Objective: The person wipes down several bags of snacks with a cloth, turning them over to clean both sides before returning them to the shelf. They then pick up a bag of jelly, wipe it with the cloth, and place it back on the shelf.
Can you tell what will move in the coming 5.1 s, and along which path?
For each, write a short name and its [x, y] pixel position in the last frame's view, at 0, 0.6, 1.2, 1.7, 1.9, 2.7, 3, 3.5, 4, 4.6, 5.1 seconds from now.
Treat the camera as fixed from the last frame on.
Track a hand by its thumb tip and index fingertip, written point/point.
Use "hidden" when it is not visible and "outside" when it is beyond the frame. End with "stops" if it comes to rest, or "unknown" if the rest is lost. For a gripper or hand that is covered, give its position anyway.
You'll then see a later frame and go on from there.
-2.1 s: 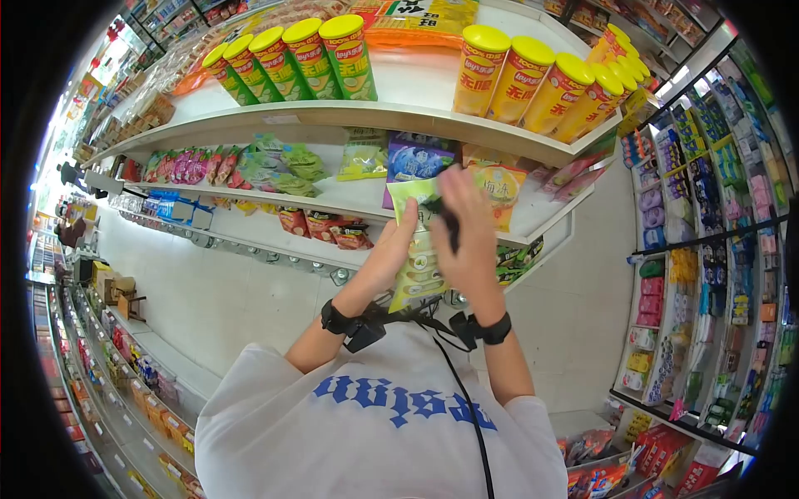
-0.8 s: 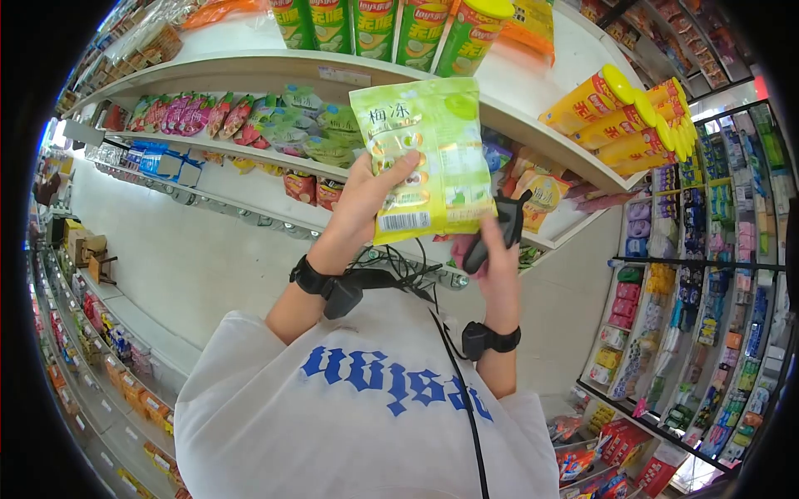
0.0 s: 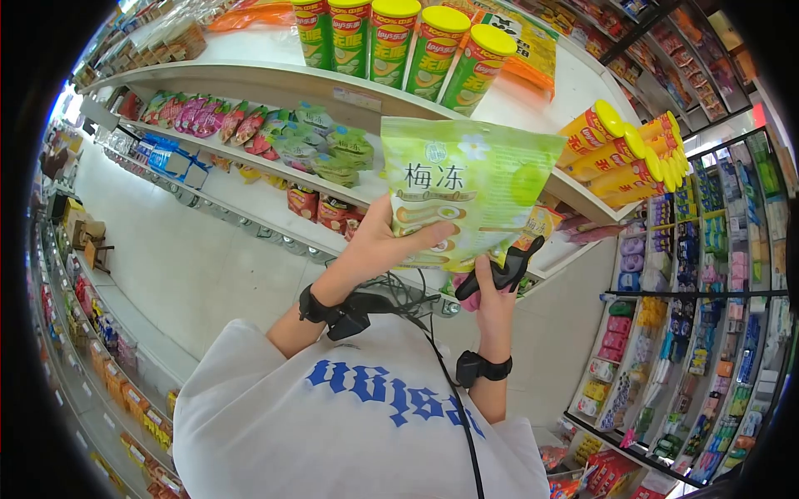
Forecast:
green plum jelly bag: [464, 191] [472, 211] [483, 214] [480, 225] [490, 238] [446, 251] [437, 242] [474, 256] [451, 255] [378, 226] [210, 56]
black and pink cleaning cloth: [499, 274] [496, 282] [498, 283] [522, 284] [509, 299] [496, 260] [486, 290] [512, 292] [516, 299] [511, 263] [504, 276]
left hand: [448, 232]/[450, 197] [462, 257]/[461, 216] [471, 260]/[472, 220] [463, 248]/[463, 220] [471, 264]/[470, 229] [448, 222]/[459, 220] [420, 195]/[452, 210] [435, 289]/[446, 254] [399, 289]/[419, 248] [321, 250]/[338, 212] [212, 73]/[209, 68]
right hand: [483, 257]/[480, 250] [479, 269]/[480, 258] [483, 268]/[481, 262] [520, 277]/[518, 264] [484, 289]/[495, 267] [480, 255]/[512, 229] [465, 281]/[473, 265] [505, 272]/[513, 255] [509, 279]/[519, 259] [501, 250]/[512, 247] [507, 259]/[502, 260]

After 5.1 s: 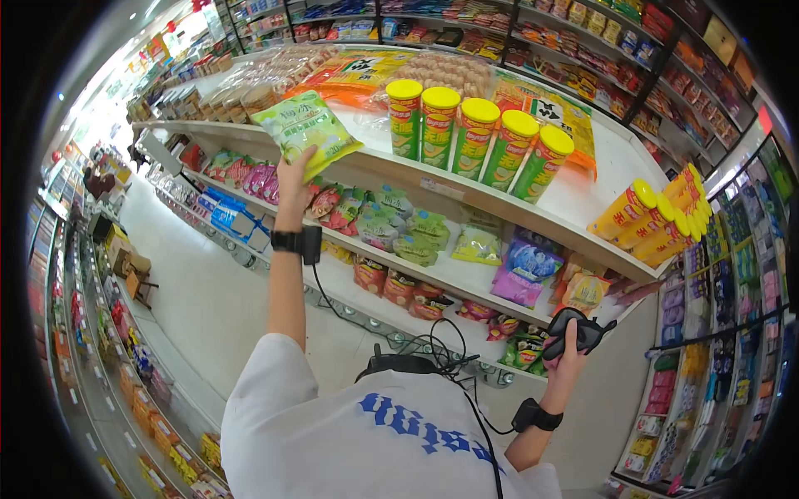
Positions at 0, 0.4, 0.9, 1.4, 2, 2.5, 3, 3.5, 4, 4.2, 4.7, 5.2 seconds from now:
green plum jelly bag: [306, 131] [345, 124] stops
green plum jelly bag: [479, 242] [479, 242] [479, 242] [485, 242] [484, 248] [526, 295] [525, 306] [522, 298] [532, 296] [546, 295] [551, 290] [549, 298]
black and pink cleaning cloth: [573, 336] [572, 347] [582, 360] [596, 403] [578, 358] [533, 340] [563, 331] [567, 343] [597, 317] [548, 306] [557, 295] [586, 306]
left hand: [313, 149]/[306, 142] [319, 134]/[305, 127] [472, 258]/[471, 253] [473, 258]/[460, 242] [474, 252]/[467, 236] [510, 316]/[509, 284] [523, 292]/[519, 281] [515, 273]/[515, 268] [521, 277]/[521, 271] [529, 308]/[537, 294] [536, 317]/[542, 302] [539, 278]/[540, 281]
right hand: [575, 321]/[570, 323] [577, 333]/[571, 335] [587, 346]/[583, 348] [602, 392]/[598, 395] [586, 346]/[580, 342] [538, 313]/[525, 311] [537, 331]/[538, 325] [548, 335]/[552, 335] [600, 316]/[595, 308] [532, 320]/[559, 282] [547, 306]/[555, 275] [571, 302]/[566, 293]

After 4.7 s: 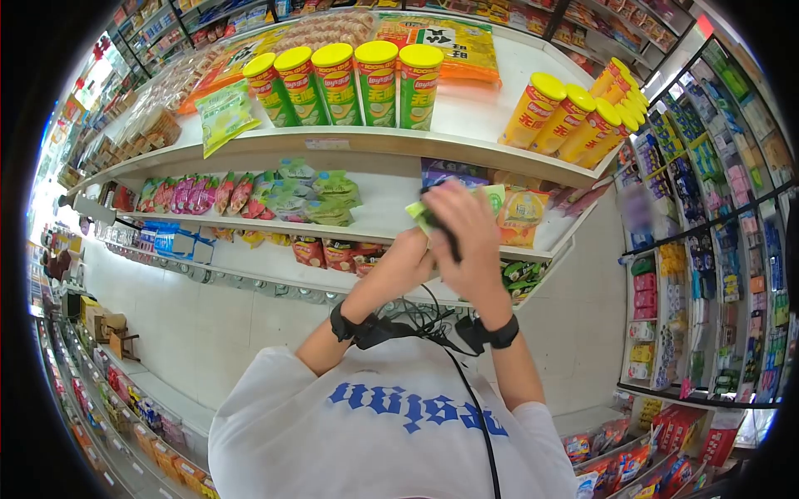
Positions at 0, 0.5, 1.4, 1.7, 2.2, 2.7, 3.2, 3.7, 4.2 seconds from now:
green plum jelly bag: [443, 215] [441, 224] [431, 220] [436, 232] [443, 245] [429, 224] [452, 184] [500, 230] [482, 237]
black and pink cleaning cloth: [444, 218] [498, 223] [483, 239] [485, 263] [510, 245] [488, 243] [474, 246] [456, 266] [504, 269]
left hand: [439, 249]/[442, 230] [421, 204]/[431, 207] [397, 191]/[411, 196] [399, 191]/[419, 191] [429, 208]/[433, 208] [400, 176]/[409, 179] [454, 208]/[431, 176] [436, 191]/[470, 196] [476, 284]/[486, 222]
right hand: [436, 234]/[434, 196] [475, 222]/[472, 213] [441, 250]/[452, 231] [445, 270]/[453, 251] [506, 228]/[496, 231] [453, 264]/[462, 242] [473, 254]/[476, 215] [445, 268]/[448, 234] [505, 255]/[494, 238]

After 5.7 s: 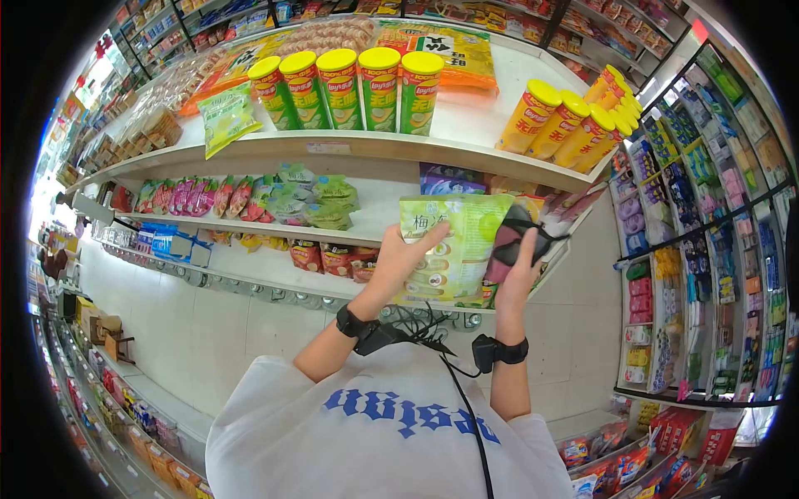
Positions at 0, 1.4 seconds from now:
green plum jelly bag: [454, 247] [438, 222]
black and pink cleaning cloth: [517, 245] [490, 223]
left hand: [445, 230]/[444, 228] [428, 202]/[435, 201]
right hand: [537, 233]/[521, 228] [473, 232]/[495, 207]

